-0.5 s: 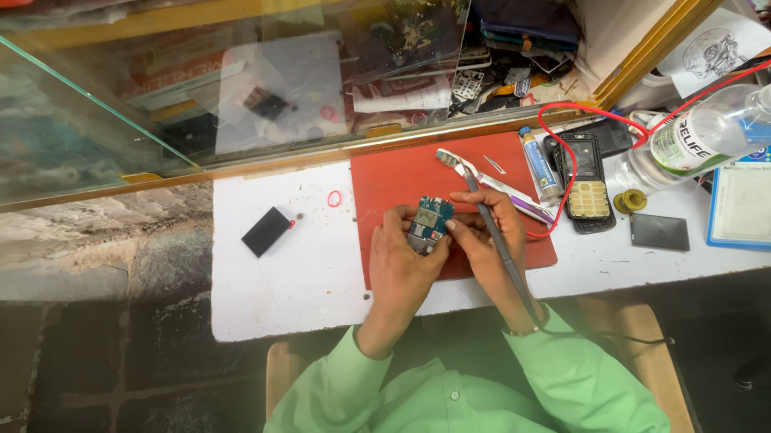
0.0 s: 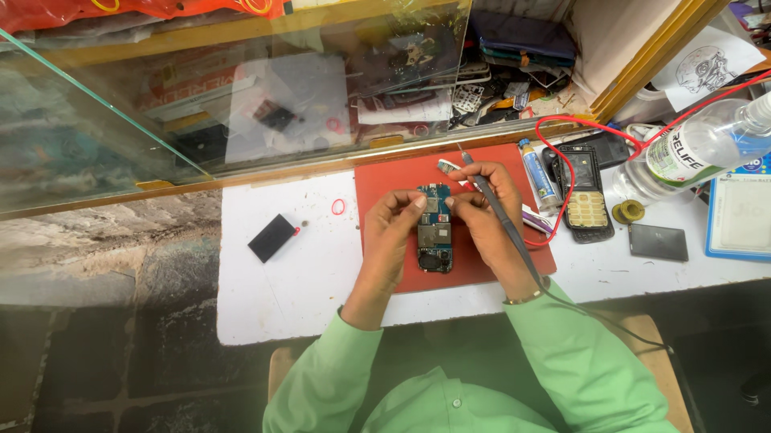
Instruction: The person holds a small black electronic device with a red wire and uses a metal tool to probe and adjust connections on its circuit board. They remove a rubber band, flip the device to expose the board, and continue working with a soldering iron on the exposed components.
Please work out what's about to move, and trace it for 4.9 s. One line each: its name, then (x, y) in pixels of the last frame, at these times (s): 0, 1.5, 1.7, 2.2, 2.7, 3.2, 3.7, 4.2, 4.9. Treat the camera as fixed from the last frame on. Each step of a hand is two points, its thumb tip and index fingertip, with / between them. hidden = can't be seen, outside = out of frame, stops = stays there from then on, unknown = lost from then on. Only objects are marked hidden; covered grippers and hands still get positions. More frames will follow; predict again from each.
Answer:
blue phone circuit board: (435, 229) (418, 262) stops
grey soldering iron: (504, 221) (521, 259) (513, 268) (496, 262) stops
left hand: (420, 201)/(423, 198) (415, 232)/(413, 232) stops
right hand: (452, 201)/(465, 172) (484, 223)/(473, 207) (473, 245)/(463, 233) (457, 248)/(458, 234) (452, 243)/(455, 230) stops

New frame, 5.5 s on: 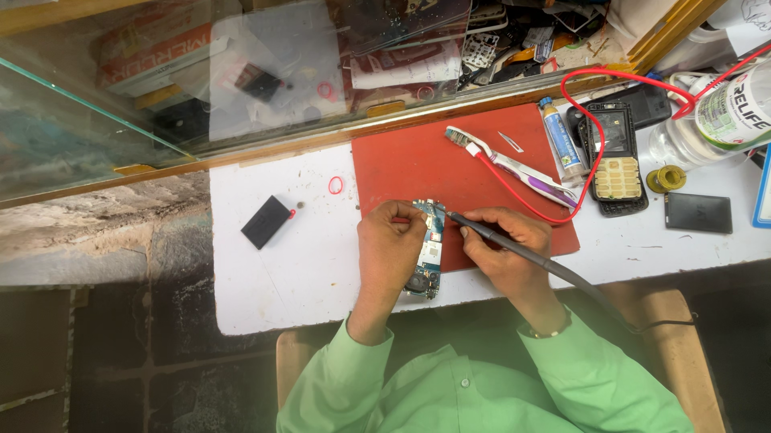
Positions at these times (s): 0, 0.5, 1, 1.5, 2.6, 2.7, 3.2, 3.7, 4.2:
grey soldering iron: (514, 247) (531, 243) (492, 233) (494, 237) (505, 233) (501, 232) (488, 247) (509, 232) (494, 243)
left hand: (422, 219)/(420, 218) (422, 221)/(421, 219) (429, 221)/(432, 223) (431, 224)/(430, 225) (423, 225)/(422, 227) (423, 225)/(422, 228) (427, 232)/(430, 231) (428, 236)/(428, 235) (432, 236)/(428, 237)
right hand: (466, 228)/(469, 214) (483, 220)/(485, 209) (441, 217)/(437, 194) (444, 218)/(439, 201) (454, 216)/(458, 193) (451, 219)/(455, 195) (442, 234)/(441, 220) (459, 223)/(459, 203) (447, 251)/(450, 216)

